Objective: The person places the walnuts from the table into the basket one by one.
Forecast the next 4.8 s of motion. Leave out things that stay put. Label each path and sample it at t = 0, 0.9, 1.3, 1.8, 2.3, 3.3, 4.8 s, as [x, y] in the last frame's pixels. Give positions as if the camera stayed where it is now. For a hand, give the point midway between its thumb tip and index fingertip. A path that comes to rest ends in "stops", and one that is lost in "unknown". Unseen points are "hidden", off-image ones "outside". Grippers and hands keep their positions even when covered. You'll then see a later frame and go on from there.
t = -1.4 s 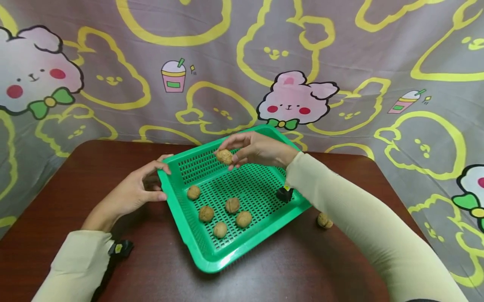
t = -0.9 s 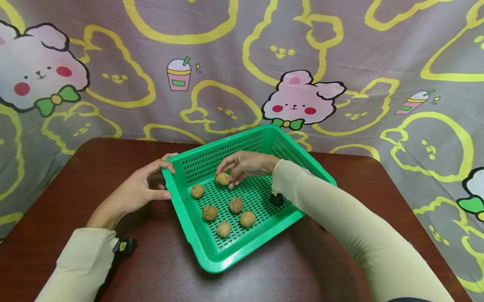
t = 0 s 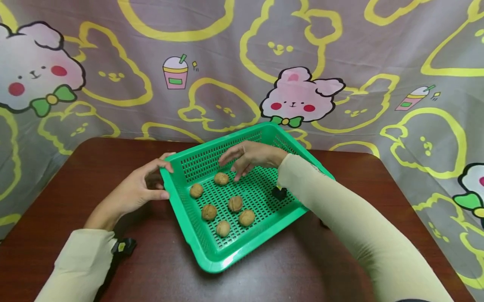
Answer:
large ridged walnut: hidden [345, 201] [345, 201] [345, 201] [343, 200] [343, 174] [264, 197]
right hand: [226, 165] [334, 186] [347, 202] [351, 198] [344, 200] [346, 174] [263, 195]

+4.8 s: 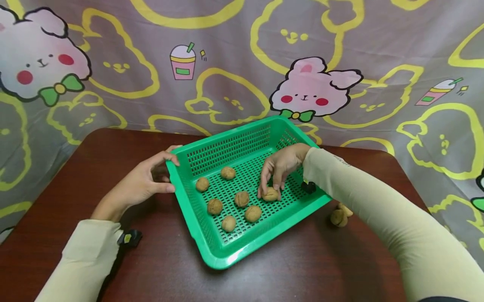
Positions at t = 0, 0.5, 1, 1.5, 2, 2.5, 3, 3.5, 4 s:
small pale walnut: [346, 209] [346, 209] [346, 209] [346, 209] [346, 209] [346, 209] [347, 208] [350, 209] [369, 184]
right hand: [270, 192] [274, 195] [277, 171] [331, 197] [361, 216] [359, 210] [349, 208] [351, 208] [371, 185]

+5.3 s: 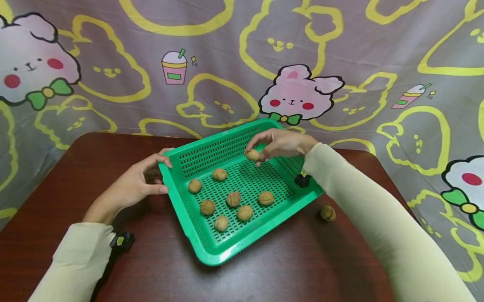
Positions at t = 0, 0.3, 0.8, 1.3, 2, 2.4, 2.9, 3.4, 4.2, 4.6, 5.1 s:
small pale walnut: [253, 155] [251, 172] [252, 180] stops
brown walnut: [327, 213] [327, 213] [327, 213] [327, 213] [327, 213] [327, 213] [327, 213] [327, 213] [330, 216] [336, 213] [315, 180]
right hand: [253, 155] [252, 173] [252, 180] [254, 179] [307, 157] [343, 187] [346, 209] [334, 212] [327, 213] [334, 209] [314, 177]

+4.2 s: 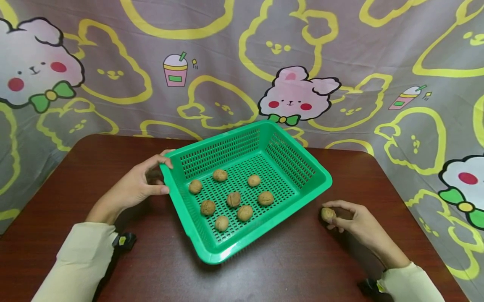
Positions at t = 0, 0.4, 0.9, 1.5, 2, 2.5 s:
brown walnut: [328, 215] [335, 211] [313, 178] [259, 142] [245, 156] [244, 163]
right hand: [326, 212] [332, 208] [312, 176] [258, 140] [242, 156] [240, 162]

